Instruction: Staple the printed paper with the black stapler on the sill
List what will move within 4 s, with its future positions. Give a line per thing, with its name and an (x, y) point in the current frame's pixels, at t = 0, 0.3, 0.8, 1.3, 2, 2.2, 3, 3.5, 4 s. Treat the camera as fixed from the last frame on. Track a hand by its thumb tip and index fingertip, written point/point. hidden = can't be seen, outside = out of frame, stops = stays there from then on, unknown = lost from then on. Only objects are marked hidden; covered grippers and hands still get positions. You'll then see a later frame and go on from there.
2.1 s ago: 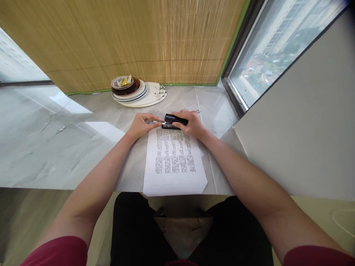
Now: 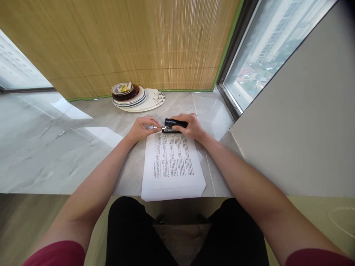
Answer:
black stapler: (175, 126) (177, 125) (175, 121) (194, 120) (191, 125) (188, 125) (187, 126) (184, 127) (181, 113)
printed paper sheets: (172, 163) (172, 163) (172, 163) (172, 163) (160, 163) (158, 165) stops
left hand: (162, 130)/(160, 128) (162, 130)/(161, 121) (165, 128)/(164, 116) (166, 136)/(175, 129) (167, 141)/(181, 131) (167, 142)/(182, 134) (167, 142)/(182, 135) (166, 142)/(181, 135) (151, 122)/(161, 120)
right hand: (172, 127)/(170, 121) (174, 127)/(171, 121) (173, 121)/(171, 114) (194, 119)/(191, 114) (188, 126)/(183, 120) (184, 127)/(179, 121) (186, 128)/(179, 125) (186, 129)/(181, 130) (179, 117)/(178, 108)

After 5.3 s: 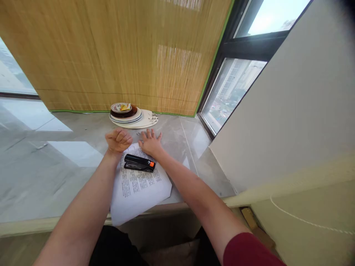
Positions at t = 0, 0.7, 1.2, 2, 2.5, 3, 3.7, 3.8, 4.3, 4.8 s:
black stapler: (139, 163) (139, 163) (164, 157) (165, 155) (163, 154) (166, 144) (169, 141) (168, 147) (168, 159) (166, 161)
left hand: (115, 125)/(115, 138) (149, 138)/(152, 140) (156, 145)/(158, 144) (157, 146)/(159, 144) (158, 145)/(159, 144) (142, 134)/(143, 133) (146, 147)/(147, 136) (143, 143)/(141, 133) (156, 143)/(151, 138) (164, 154)/(161, 142)
right hand: (138, 141)/(140, 133) (164, 140)/(164, 133) (166, 160)/(162, 154) (177, 157)/(167, 152) (166, 160)/(159, 150) (172, 146)/(162, 142) (174, 146)/(166, 137) (173, 152)/(166, 143) (170, 159)/(163, 156) (162, 153)/(158, 153)

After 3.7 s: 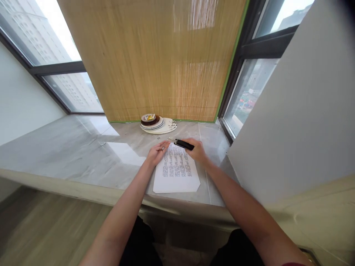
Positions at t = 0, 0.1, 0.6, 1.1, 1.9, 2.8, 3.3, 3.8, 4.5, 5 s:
black stapler: (184, 145) (182, 150) (181, 161) (178, 162) (182, 161) (182, 161) (182, 161) (182, 161) (182, 161) (185, 155)
left hand: (163, 148)/(164, 139) (161, 145)/(159, 137) (168, 145)/(165, 141) (172, 154)/(173, 145) (159, 141)/(156, 144) unknown
right hand: (186, 149)/(179, 141) (184, 154)/(179, 146) (179, 160)/(175, 157) (172, 154)/(169, 154) (202, 143)/(201, 142) (204, 148)/(203, 150) (205, 147)/(203, 149) (206, 148)/(204, 148) (201, 144)/(201, 147) (185, 158)/(183, 151)

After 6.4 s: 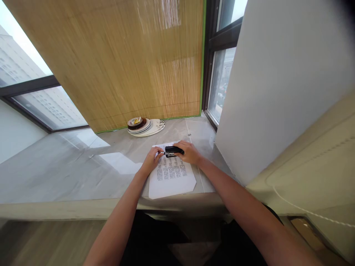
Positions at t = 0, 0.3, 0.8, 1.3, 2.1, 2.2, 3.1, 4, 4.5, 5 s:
black stapler: (174, 151) (175, 151) (178, 150) (174, 157) (183, 155) (183, 155) (183, 155) (171, 157) stops
left hand: (163, 153)/(163, 152) (164, 154)/(164, 152) (163, 155)/(164, 156) (166, 159)/(162, 155) (148, 146)/(152, 150) (144, 148)/(148, 151) (118, 164)/(118, 162) (154, 170)/(156, 162) stops
right hand: (175, 153)/(171, 147) (176, 152)/(173, 146) (178, 152)/(175, 146) (173, 158)/(170, 152) (187, 137)/(188, 141) (187, 138)/(187, 137) (150, 151)/(148, 149) (176, 161)/(173, 155) stops

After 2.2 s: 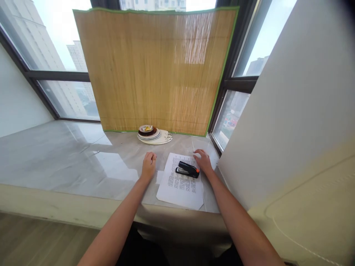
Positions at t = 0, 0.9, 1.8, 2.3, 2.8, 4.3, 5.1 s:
black stapler: (187, 170) (187, 170) (176, 169) (175, 168) (175, 171) (174, 171) (167, 172)
left hand: (154, 155)/(156, 159) (124, 165)/(123, 164) (158, 178)/(161, 171) (158, 177)/(161, 172) (158, 176)/(161, 171) (161, 179)/(161, 171) (152, 162)/(157, 165)
right hand: (193, 154)/(193, 154) (156, 160)/(154, 156) (182, 174)/(180, 168) (181, 174)/(180, 168) (182, 174)/(179, 168) (182, 172)/(183, 170) (173, 178)/(164, 177)

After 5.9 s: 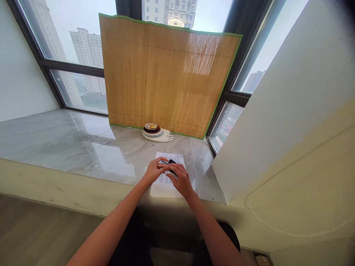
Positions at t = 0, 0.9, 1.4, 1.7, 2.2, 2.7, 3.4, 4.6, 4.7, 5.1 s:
black stapler: (171, 166) (176, 169) (176, 169) (176, 169) (176, 169) (176, 168) (177, 168) (181, 167) (182, 166) (177, 173)
left hand: (170, 166)/(168, 162) (148, 164)/(146, 160) (152, 148)/(153, 146) (153, 151)/(154, 152) (156, 159)/(159, 157) (161, 162)/(163, 162) (166, 169)/(166, 169) (167, 168)/(168, 168) (166, 168)/(167, 167) (167, 173)/(167, 166)
right hand: (170, 172)/(168, 165) (189, 152)/(187, 152) (190, 161)/(189, 160) (190, 160)/(189, 160) (188, 159)/(187, 163) (177, 171)/(176, 166) (177, 172)/(176, 167) (182, 170)/(179, 165) (182, 169)/(180, 165) (180, 175)/(176, 169)

